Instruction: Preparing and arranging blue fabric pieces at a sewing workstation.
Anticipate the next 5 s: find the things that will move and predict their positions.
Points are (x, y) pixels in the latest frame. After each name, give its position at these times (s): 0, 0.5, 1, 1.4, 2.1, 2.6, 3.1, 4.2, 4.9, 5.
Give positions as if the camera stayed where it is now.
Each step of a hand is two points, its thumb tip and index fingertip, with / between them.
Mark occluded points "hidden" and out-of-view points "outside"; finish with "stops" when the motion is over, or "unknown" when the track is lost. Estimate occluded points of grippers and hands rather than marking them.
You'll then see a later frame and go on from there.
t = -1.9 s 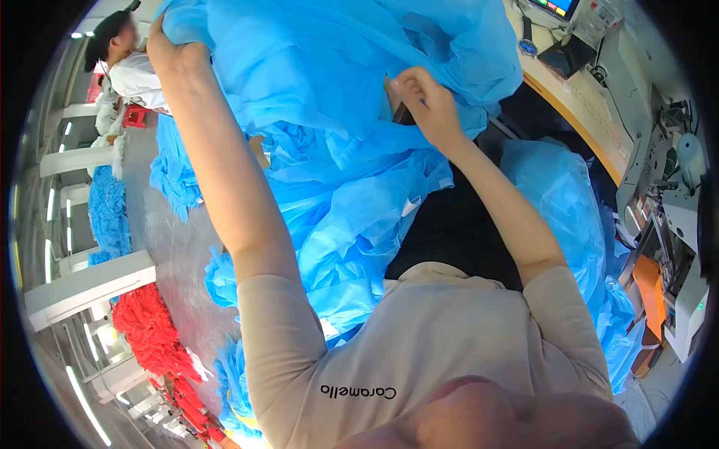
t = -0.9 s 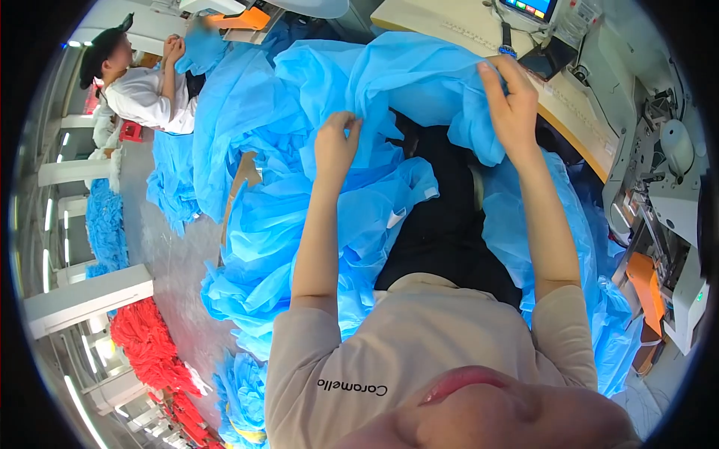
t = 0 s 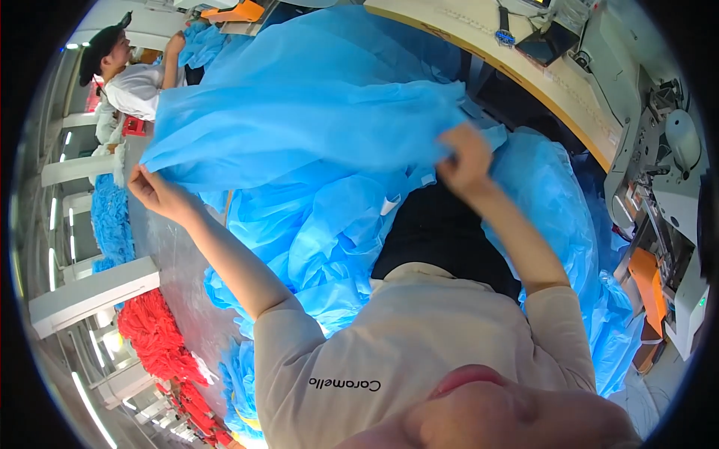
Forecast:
blue nonwoven gown: (315, 118) (321, 135) (445, 175) (562, 230) (560, 250) (558, 184) (547, 171) (555, 169) (577, 199) (564, 190)
left hand: (145, 163)/(147, 160) (149, 174)/(148, 170) (430, 206)/(451, 180) (538, 190)/(546, 160) (461, 303)/(470, 266) (522, 109)/(533, 115) (502, 130)/(489, 120) (420, 39)/(435, 34) (531, 97)/(541, 101) (527, 97)/(539, 92)
right hand: (433, 152)/(438, 141) (379, 138)/(380, 117) (546, 191)/(540, 191) (601, 288)/(579, 268) (611, 332)/(603, 308) (628, 237)/(630, 222) (638, 213)/(646, 214) (631, 217)/(641, 214) (658, 263)/(661, 270) (657, 265)/(660, 272)

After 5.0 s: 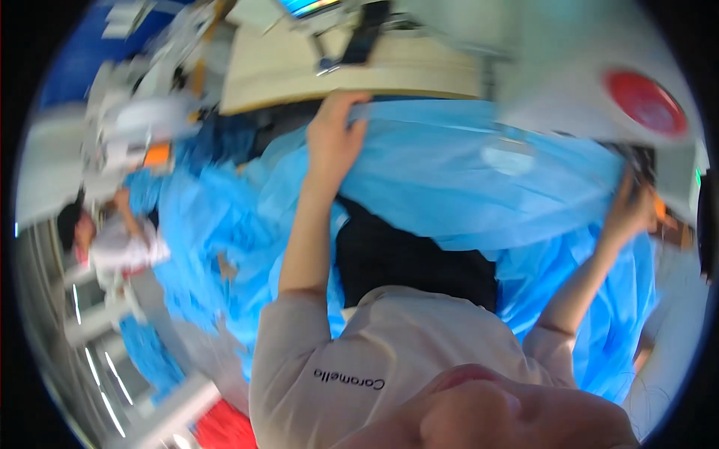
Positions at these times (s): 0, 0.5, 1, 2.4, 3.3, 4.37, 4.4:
blue nonwoven gown: (449, 174) (414, 171) (441, 175) (455, 169) (432, 168) (480, 171) (474, 170)
left hand: (359, 114)/(364, 102) (353, 177)/(345, 179) (354, 200)/(368, 176) (368, 146)/(352, 140) (280, 162)/(287, 141) (404, 109)/(406, 103) (412, 116)/(412, 108)
right hand: (629, 169)/(637, 173) (600, 124)/(626, 126) (577, 137)/(596, 128) (639, 190)/(652, 196) (553, 139)/(561, 128) (641, 188)/(651, 190) (645, 194)/(657, 195)

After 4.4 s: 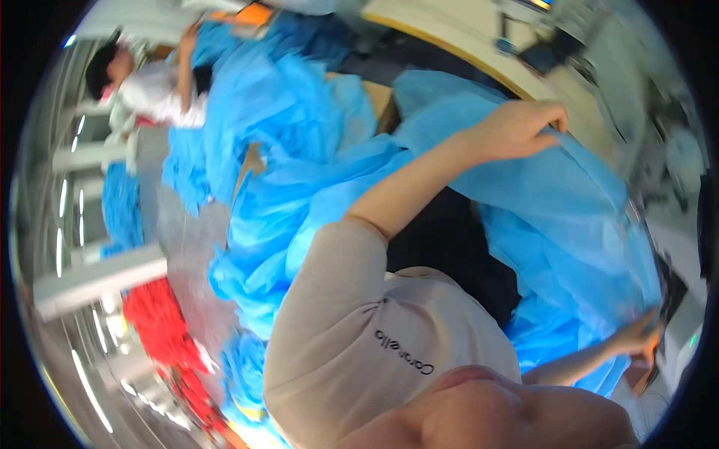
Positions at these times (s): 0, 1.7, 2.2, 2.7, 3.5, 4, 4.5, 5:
blue nonwoven gown: (550, 208) (594, 256) (594, 256) (594, 256) (594, 256) (594, 256) (594, 256) hidden
blue nonwoven gown: hidden (327, 89) (400, 114) (416, 123) (513, 179) (567, 207) (569, 197) (483, 141)
left hand: (559, 140)/(561, 134) (333, 99)/(331, 100) (338, 115)/(339, 99) (338, 144)/(346, 138) (528, 204)/(512, 182) (571, 206)/(578, 204) (575, 161)/(578, 167) (540, 200)/(537, 193)
right hand: (655, 309)/(661, 315) (638, 305)/(634, 281) (535, 180)/(545, 171) (371, 151)/(371, 141) (562, 275)/(532, 234) (619, 251)/(625, 244) (626, 235)/(621, 235) (517, 308)/(525, 297)

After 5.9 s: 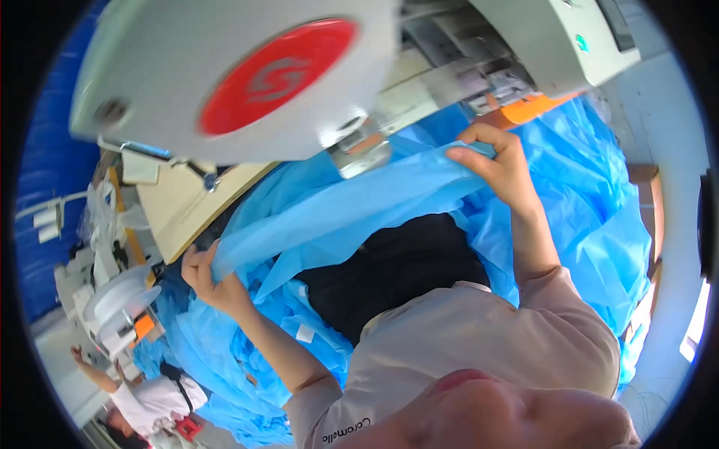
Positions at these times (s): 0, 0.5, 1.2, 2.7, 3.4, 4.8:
blue nonwoven gown: (343, 208) (322, 207) (267, 243) (329, 205) (293, 236) (340, 198)
left hand: (219, 254)/(215, 242) (272, 208)/(271, 187) (294, 229)/(294, 224) (271, 202)/(262, 175) (281, 254)/(275, 245) (261, 185)/(259, 174)
right hand: (455, 146)/(463, 140) (511, 69)/(518, 64) (432, 66)/(440, 52) (492, 65)/(501, 55) (450, 67)/(454, 55) (505, 67)/(511, 62)

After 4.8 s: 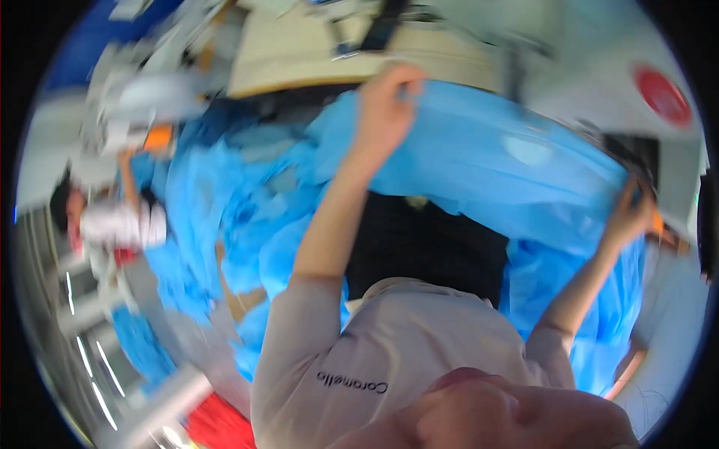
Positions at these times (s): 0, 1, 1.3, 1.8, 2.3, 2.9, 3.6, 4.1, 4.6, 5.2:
blue nonwoven gown: (472, 157) (466, 131) (489, 157) (589, 282) (589, 282) (589, 282) (589, 282) (589, 282) (589, 282) hidden
blue nonwoven gown: hidden (231, 203) (224, 210) (188, 216) (307, 209) (374, 229) (349, 208) (432, 188) (429, 169) (359, 179)
left hand: (405, 92)/(419, 82) (220, 216)/(221, 219) (182, 216)/(187, 218) (106, 201)/(111, 192) (315, 257)/(307, 250) (336, 200)/(346, 178) (401, 250)/(403, 216) (434, 147)/(443, 140) (433, 124)/(444, 120) (308, 134)/(311, 121)
right hand: (632, 174)/(637, 174) (517, 190)/(536, 171) (566, 211)/(571, 190) (442, 221)/(438, 202) (458, 150)/(456, 142) (515, 248)/(497, 245) (449, 205)/(453, 192) (533, 175)/(543, 151) (556, 132)/(559, 126) (577, 141)/(580, 146)

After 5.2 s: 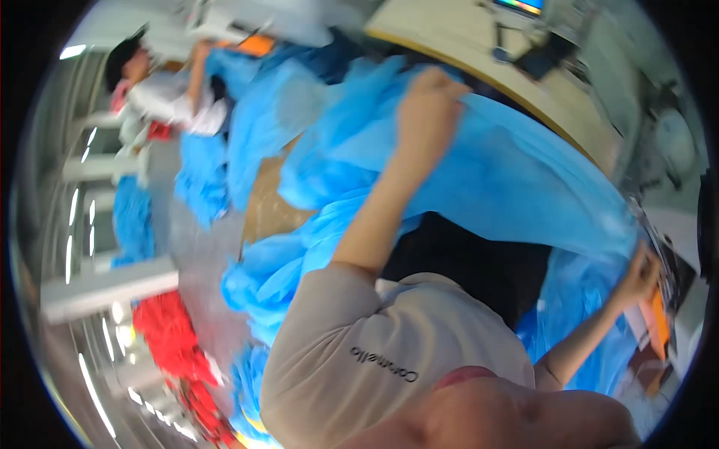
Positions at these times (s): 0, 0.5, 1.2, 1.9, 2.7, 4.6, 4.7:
blue nonwoven gown: (472, 168) (527, 173) (574, 224) (478, 185) (578, 222) (550, 200) (557, 207)
left hand: (454, 102)/(463, 93) (383, 69)/(390, 63) (524, 118)/(526, 119) (470, 150)/(454, 145) (467, 80)/(466, 73) (477, 112)/(485, 105) (482, 108)/(490, 101)
right hand: (643, 242)/(643, 248) (639, 230)/(648, 229) (661, 296)/(665, 302) (671, 264)/(672, 259) (633, 278)/(646, 277) (640, 238)/(652, 244) (643, 240)/(656, 246)

